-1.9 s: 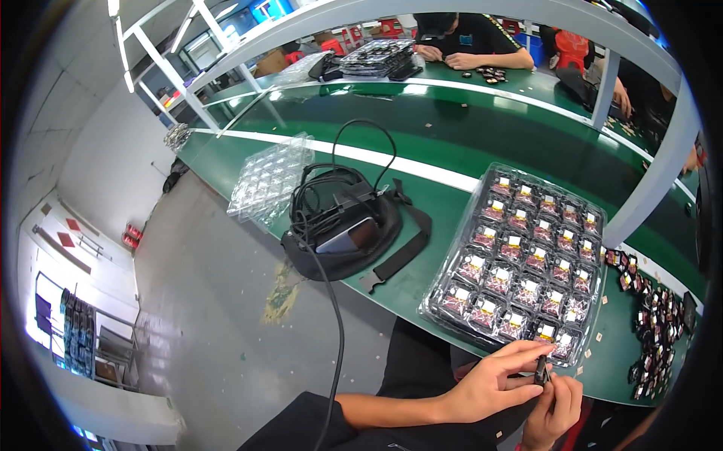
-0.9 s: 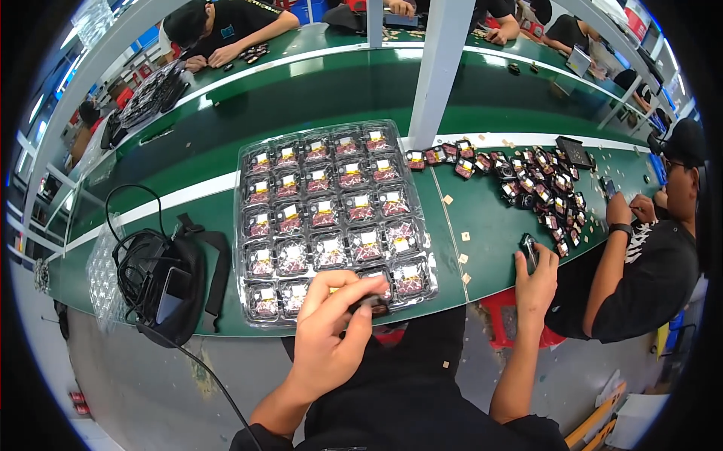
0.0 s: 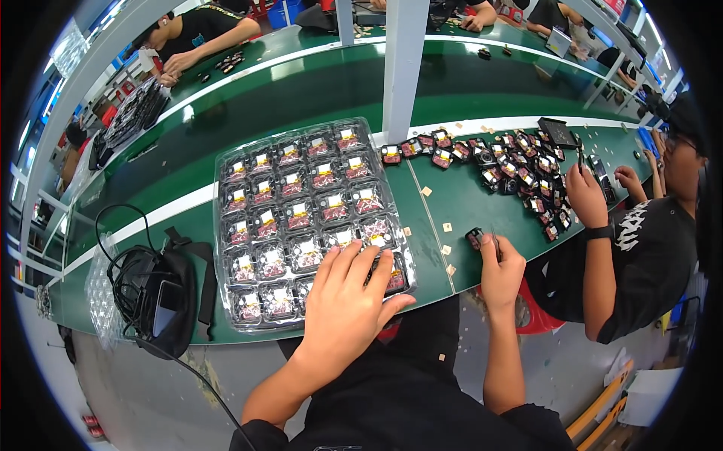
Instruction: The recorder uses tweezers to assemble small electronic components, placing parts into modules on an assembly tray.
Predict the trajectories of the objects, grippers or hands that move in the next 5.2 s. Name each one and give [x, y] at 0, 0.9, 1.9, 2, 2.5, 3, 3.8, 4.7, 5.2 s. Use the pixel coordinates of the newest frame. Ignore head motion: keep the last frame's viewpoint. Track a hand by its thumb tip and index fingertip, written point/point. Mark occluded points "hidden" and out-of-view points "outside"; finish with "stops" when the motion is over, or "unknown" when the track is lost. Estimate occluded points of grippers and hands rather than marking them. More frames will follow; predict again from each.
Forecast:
black module with red circuit board: [477, 239] [462, 280] [423, 341] [428, 343] [347, 344] [368, 343] [372, 340] [312, 290] [317, 290]
metal tweezers: [496, 246] hidden hidden hidden [390, 327] [388, 326] [387, 325] [485, 197] [472, 231]
left hand: [406, 298]/[387, 258] [415, 296]/[403, 262] [422, 378]/[414, 343] [423, 379]/[416, 343] [351, 371]/[342, 315] [376, 373]/[358, 317] [383, 369]/[362, 316] [307, 286]/[302, 272] [322, 294]/[309, 278]
right hand: [489, 236]/[487, 242] [488, 259]/[479, 264] [441, 332]/[433, 316] [441, 330]/[432, 313] [397, 326]/[390, 312] [403, 324]/[392, 316] [402, 329]/[395, 320] [476, 197]/[496, 176] [465, 236]/[475, 225]

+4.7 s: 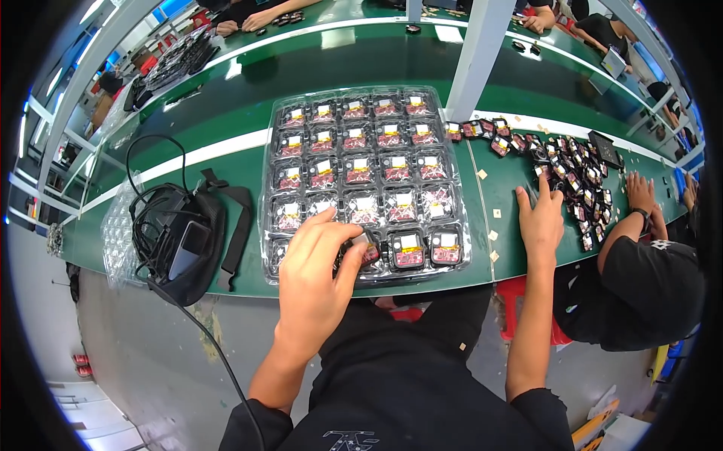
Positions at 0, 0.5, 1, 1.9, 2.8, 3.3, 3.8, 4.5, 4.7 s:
black module with red circuit board: hidden [517, 219] [513, 235] [442, 318] [406, 317] [324, 345] [284, 338] [329, 337] [341, 340]
metal tweezers: [532, 194] [517, 224] [524, 245] [451, 312] [431, 305] [359, 331] [313, 325] [360, 325] [378, 328]
left hand: [357, 246]/[355, 229] [368, 257]/[359, 238] [370, 252]/[364, 233] [430, 322]/[435, 304] [412, 351]/[399, 287] [328, 374]/[324, 320] [298, 366]/[273, 316] [342, 364]/[322, 311] [344, 366]/[339, 308]
right hand: [524, 192]/[546, 176] [510, 227]/[521, 218] [503, 249]/[517, 233] [441, 334]/[437, 310] [437, 311]/[442, 298] [360, 345]/[361, 317] [319, 327]/[312, 316] [375, 328]/[364, 319] [393, 331]/[383, 323]

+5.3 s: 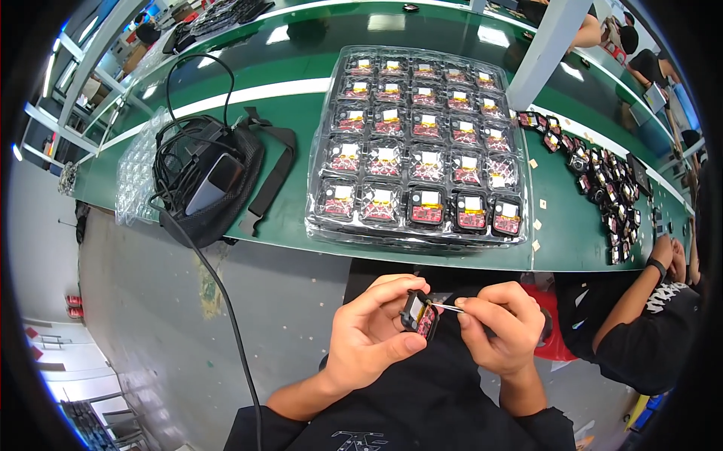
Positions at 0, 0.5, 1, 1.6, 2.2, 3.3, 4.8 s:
black module with red circuit board: [420, 315] [435, 305] [444, 295] [452, 293] [395, 241] [373, 203] [376, 201]
black module with red circuit board: hidden hidden hidden hidden hidden [577, 239] [478, 279]
metal tweezers: [448, 307] [458, 300] [462, 289] [467, 290] [551, 253] [579, 243] [489, 273]
left hand: [422, 345]/[418, 276] [437, 334]/[434, 273] [449, 326]/[442, 261] [457, 324]/[450, 259] [402, 261]/[392, 214] [380, 218]/[376, 187] [478, 314]/[470, 247]
right hand: [459, 315]/[461, 302] [468, 309]/[473, 294] [470, 299]/[474, 286] [471, 295]/[478, 283] [549, 260]/[551, 249] [572, 241]/[583, 239] [496, 284]/[508, 266]

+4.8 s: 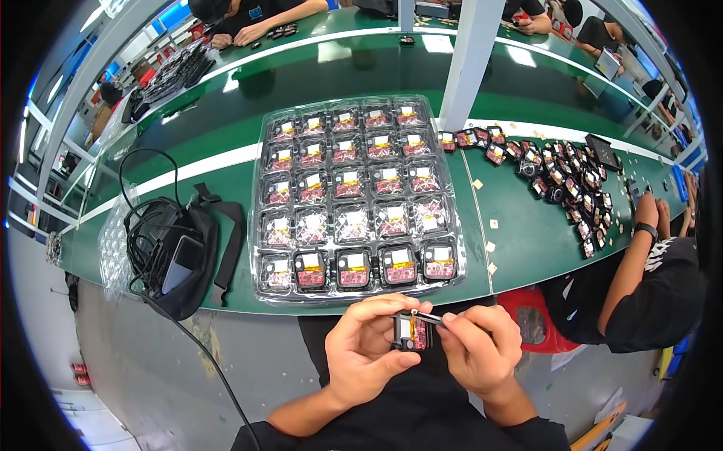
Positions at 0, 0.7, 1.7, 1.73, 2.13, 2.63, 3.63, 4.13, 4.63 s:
black module with red circuit board: [411, 331] [410, 334] [408, 332] [407, 333] [405, 331] [313, 335] [278, 275] [282, 277] [284, 277]
metal tweezers: [430, 318] [431, 322] [425, 323] [425, 323] [418, 322] [524, 250] [560, 241] [571, 249] [570, 253]
left hand: [418, 362]/[398, 304] [414, 366]/[401, 301] [409, 356]/[401, 303] [409, 356]/[401, 303] [410, 355]/[398, 306] [329, 367]/[293, 307] [276, 273]/[270, 255] [286, 275]/[273, 257] [298, 283]/[276, 259]
right hand: [443, 325]/[445, 312] [438, 327]/[445, 319] [445, 330]/[441, 321] [444, 329]/[440, 321] [429, 328]/[434, 322] [519, 247]/[524, 234] [557, 238]/[567, 231] [569, 247]/[586, 241] [568, 250]/[577, 247]

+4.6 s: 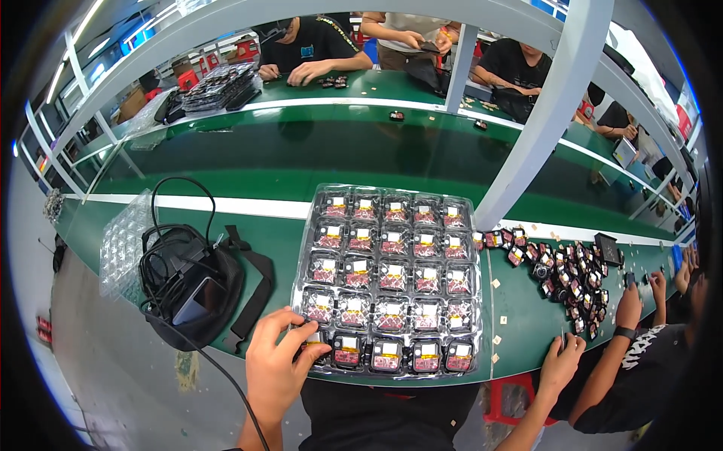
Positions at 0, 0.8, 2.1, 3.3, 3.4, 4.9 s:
black module with red circuit board: hidden [545, 332] [497, 368] [418, 413] stops
metal tweezers: [563, 342] [545, 342] [510, 382] [432, 405] stops
left hand: [324, 351]/[310, 328] [320, 343]/[317, 323] [392, 427]/[396, 415] [420, 437]/[412, 398] [420, 437]/[412, 398] [421, 436]/[418, 399]
right hand: [561, 339]/[570, 336] [542, 340]/[554, 329] [484, 383]/[512, 359] [439, 409]/[442, 402] stops

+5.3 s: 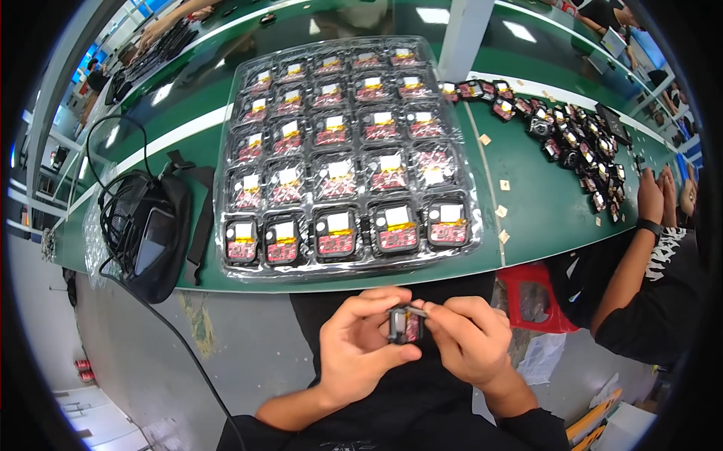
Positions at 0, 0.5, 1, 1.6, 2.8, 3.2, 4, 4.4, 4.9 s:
black module with red circuit board: [406, 325] [224, 225] [245, 188] stops
metal tweezers: [419, 312] [556, 207] [545, 203] [562, 188] [570, 172] stops
dark gray power bank: [152, 239] [152, 239] [152, 239] [152, 239] [160, 219] [158, 223] [145, 220] [132, 204] [174, 226]
left hand: [418, 357]/[395, 304] [230, 227]/[217, 195] [234, 194]/[234, 167] [188, 220]/[176, 196] [177, 235]/[148, 201] [169, 229]/[143, 202] [162, 222]/[128, 196] [129, 206]/[93, 195] [184, 236]/[164, 204]
right hand: [436, 315]/[435, 303] [554, 209]/[559, 201] [545, 206]/[551, 201] [557, 186]/[572, 174] [569, 175]/[577, 161] stops

